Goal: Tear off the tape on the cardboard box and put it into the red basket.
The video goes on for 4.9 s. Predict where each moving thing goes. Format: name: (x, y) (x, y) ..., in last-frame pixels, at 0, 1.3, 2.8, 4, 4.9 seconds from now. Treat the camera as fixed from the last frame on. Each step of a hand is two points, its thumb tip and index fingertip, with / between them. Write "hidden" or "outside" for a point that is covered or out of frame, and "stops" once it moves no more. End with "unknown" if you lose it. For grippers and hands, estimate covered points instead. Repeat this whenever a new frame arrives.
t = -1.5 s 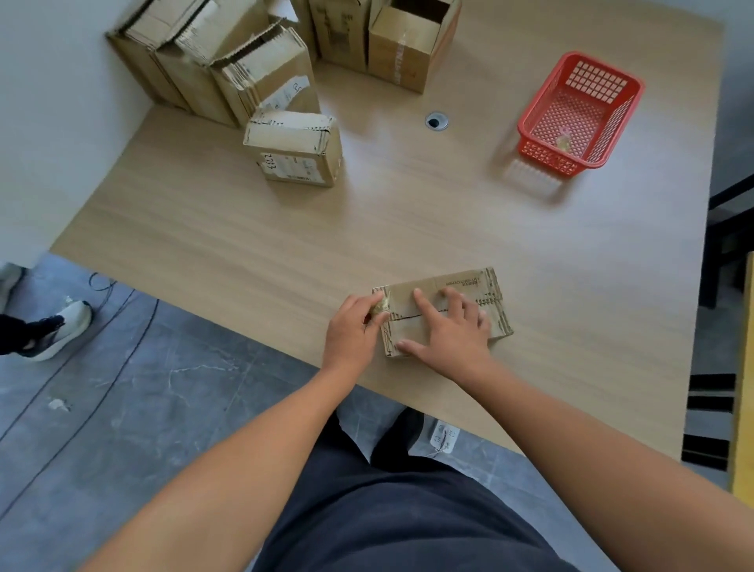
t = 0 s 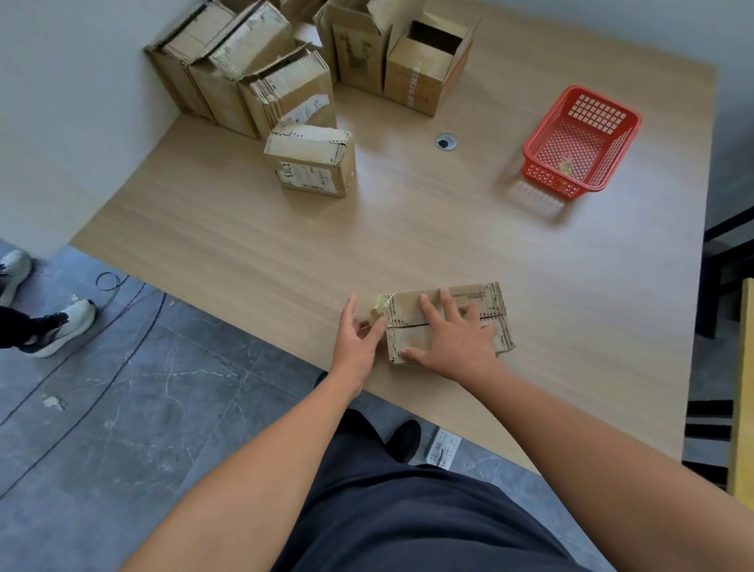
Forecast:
cardboard box with black logo: (448, 321) (448, 318) (442, 311) (590, 250) (593, 250)
crumpled strip of clear tape: (381, 308) (377, 293) (387, 295) (561, 163) (577, 164)
left hand: (385, 318)/(363, 298) (365, 294)/(374, 292) (382, 279)/(390, 285) (567, 165)/(570, 154) (570, 153)/(578, 159)
right hand: (398, 348)/(423, 293) (390, 353)/(423, 302) (380, 322)/(425, 292) (547, 267)/(571, 244) (564, 262)/(573, 246)

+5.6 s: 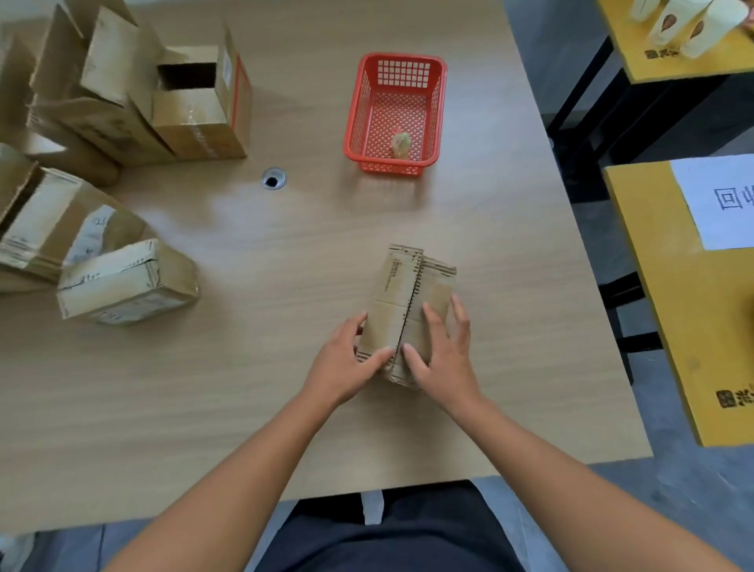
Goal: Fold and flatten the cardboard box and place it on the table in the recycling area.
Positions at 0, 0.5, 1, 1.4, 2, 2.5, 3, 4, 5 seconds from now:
cardboard box with black logo: (406, 314) (330, 387) (313, 408) (301, 410) (326, 410) (314, 413) (305, 388) (309, 415) (279, 425)
left hand: (389, 352)/(366, 312) (319, 420)/(294, 389) (270, 424)/(282, 404) (260, 431)/(242, 389) (313, 392)/(311, 343) (300, 339)/(302, 340) (235, 341)/(250, 356) (253, 387)/(259, 372) (217, 430)/(238, 414)
right hand: (405, 347)/(425, 306) (341, 425)/(356, 367) (325, 443)/(349, 386) (315, 443)/(353, 390) (373, 458)/(363, 425) (342, 436)/(358, 463) (328, 384)/(355, 381) (394, 449)/(376, 387) (355, 437)/(328, 383)

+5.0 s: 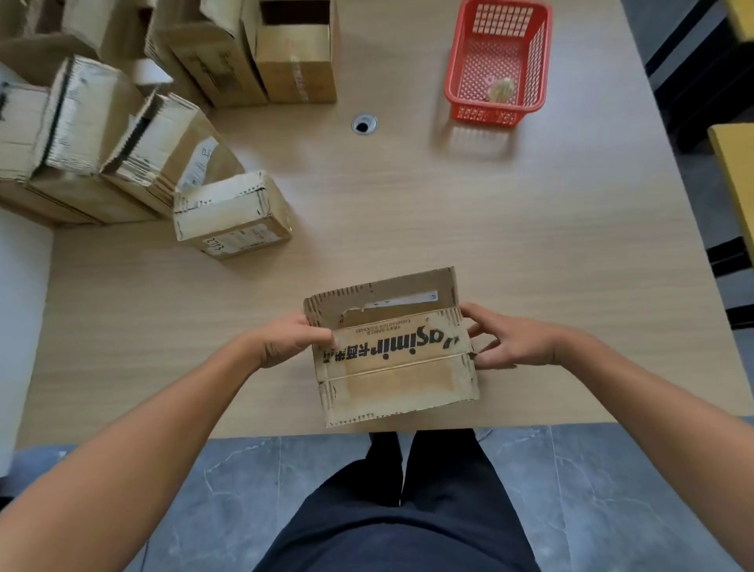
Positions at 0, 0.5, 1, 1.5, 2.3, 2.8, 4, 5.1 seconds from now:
cardboard box with black logo: (394, 351) (396, 343) (366, 347) (375, 365) (365, 378) (690, 458) outside outside
left hand: (339, 349)/(347, 341) (337, 357)/(371, 329) (310, 352)/(313, 343) (318, 351)/(293, 329) (335, 367)/(285, 343) (526, 345)/(483, 298) outside outside
right hand: (470, 367)/(441, 315) (482, 318)/(422, 306) (423, 316)/(419, 299) (421, 360)/(457, 322) (445, 368)/(476, 320) (731, 429)/outside outside outside

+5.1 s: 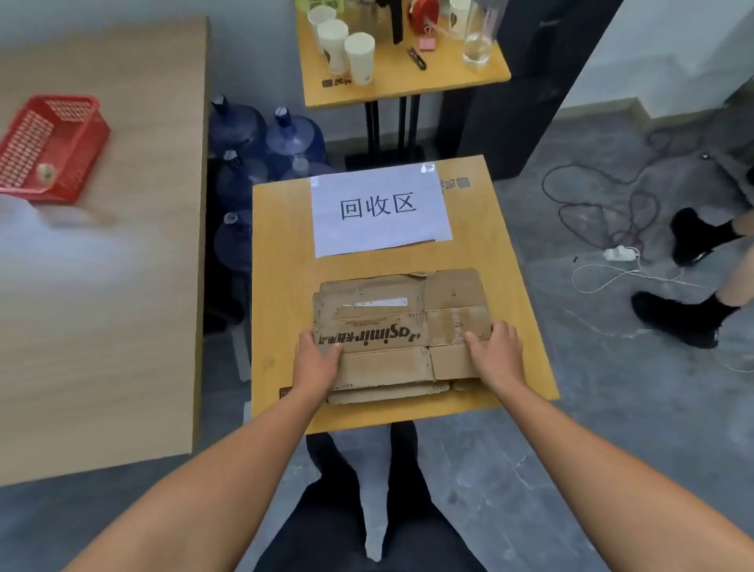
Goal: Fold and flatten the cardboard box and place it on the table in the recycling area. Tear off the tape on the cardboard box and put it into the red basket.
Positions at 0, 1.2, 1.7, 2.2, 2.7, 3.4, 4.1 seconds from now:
cardboard box with black logo: (403, 331) (246, 436) hidden hidden hidden hidden hidden
left hand: (338, 342)/(314, 329) outside outside outside outside outside outside
right hand: (469, 333)/(489, 326) (15, 488)/(23, 433) outside outside outside outside outside

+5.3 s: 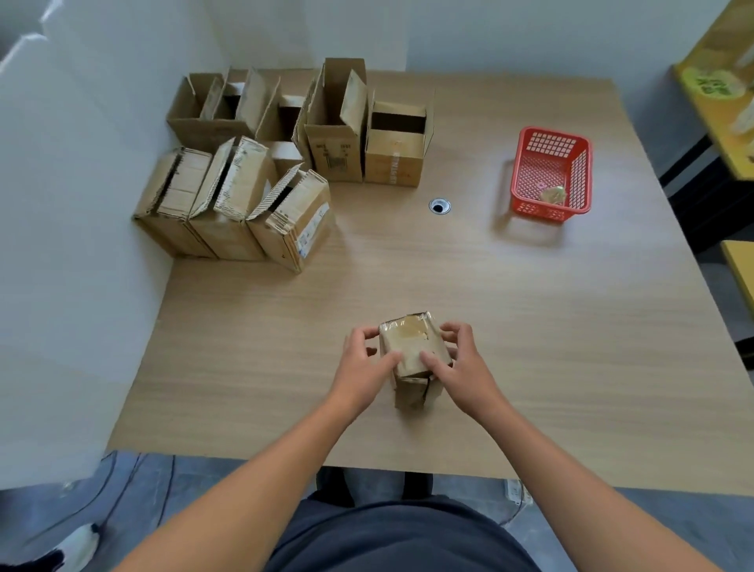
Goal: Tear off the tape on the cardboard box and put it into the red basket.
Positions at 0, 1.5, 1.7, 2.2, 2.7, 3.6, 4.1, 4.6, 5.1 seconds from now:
small cardboard box with white label: (415, 356) (417, 364) (419, 368) (419, 371) (421, 376) (420, 380) (422, 389) stops
left hand: (399, 349)/(381, 329) (377, 359)/(381, 364) (374, 361)/(379, 366) (390, 367)/(391, 373) (411, 355)/(395, 341) (413, 360)/(412, 340) (378, 339)/(383, 348) (381, 348)/(382, 352) (389, 348)/(401, 354)
right hand: (422, 354)/(437, 333) (422, 391)/(427, 322) (428, 396)/(427, 325) (415, 398)/(421, 333) (421, 402)/(422, 333) (423, 411)/(426, 336) (425, 421)/(423, 346) (425, 415)/(420, 348) (426, 418)/(418, 350)

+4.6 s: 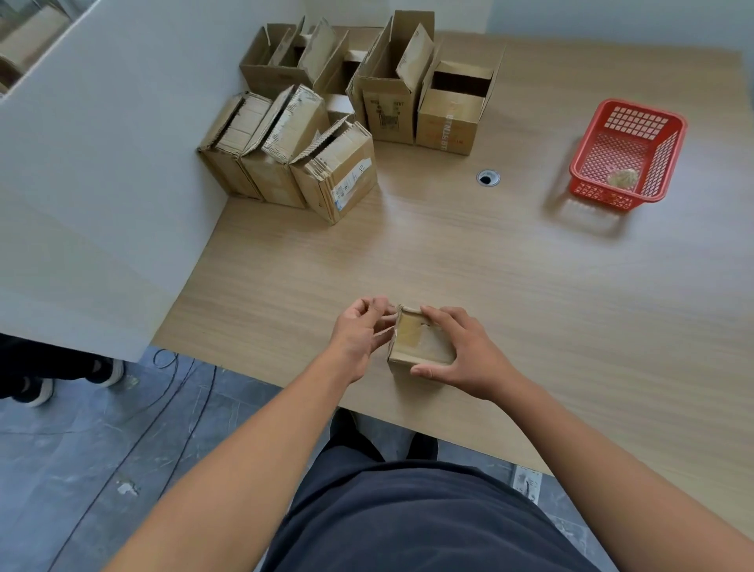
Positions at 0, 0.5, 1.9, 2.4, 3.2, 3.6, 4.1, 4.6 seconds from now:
small cardboard box with white label: (421, 341) (420, 344) (416, 344) (407, 359) (413, 358) (407, 356) stops
left hand: (385, 298)/(385, 302) (394, 301)/(404, 308) (401, 334)/(400, 319) (387, 350)/(385, 350) (403, 342)/(405, 343) (384, 351)/(388, 347) (379, 333)/(382, 337) (379, 330)/(376, 323)
right hand: (412, 368)/(423, 306) (412, 370)/(421, 308) (407, 370)/(421, 323) (400, 386)/(409, 336) (398, 384)/(413, 332) (392, 384)/(410, 335) (389, 380)/(414, 335) (392, 378)/(417, 340)

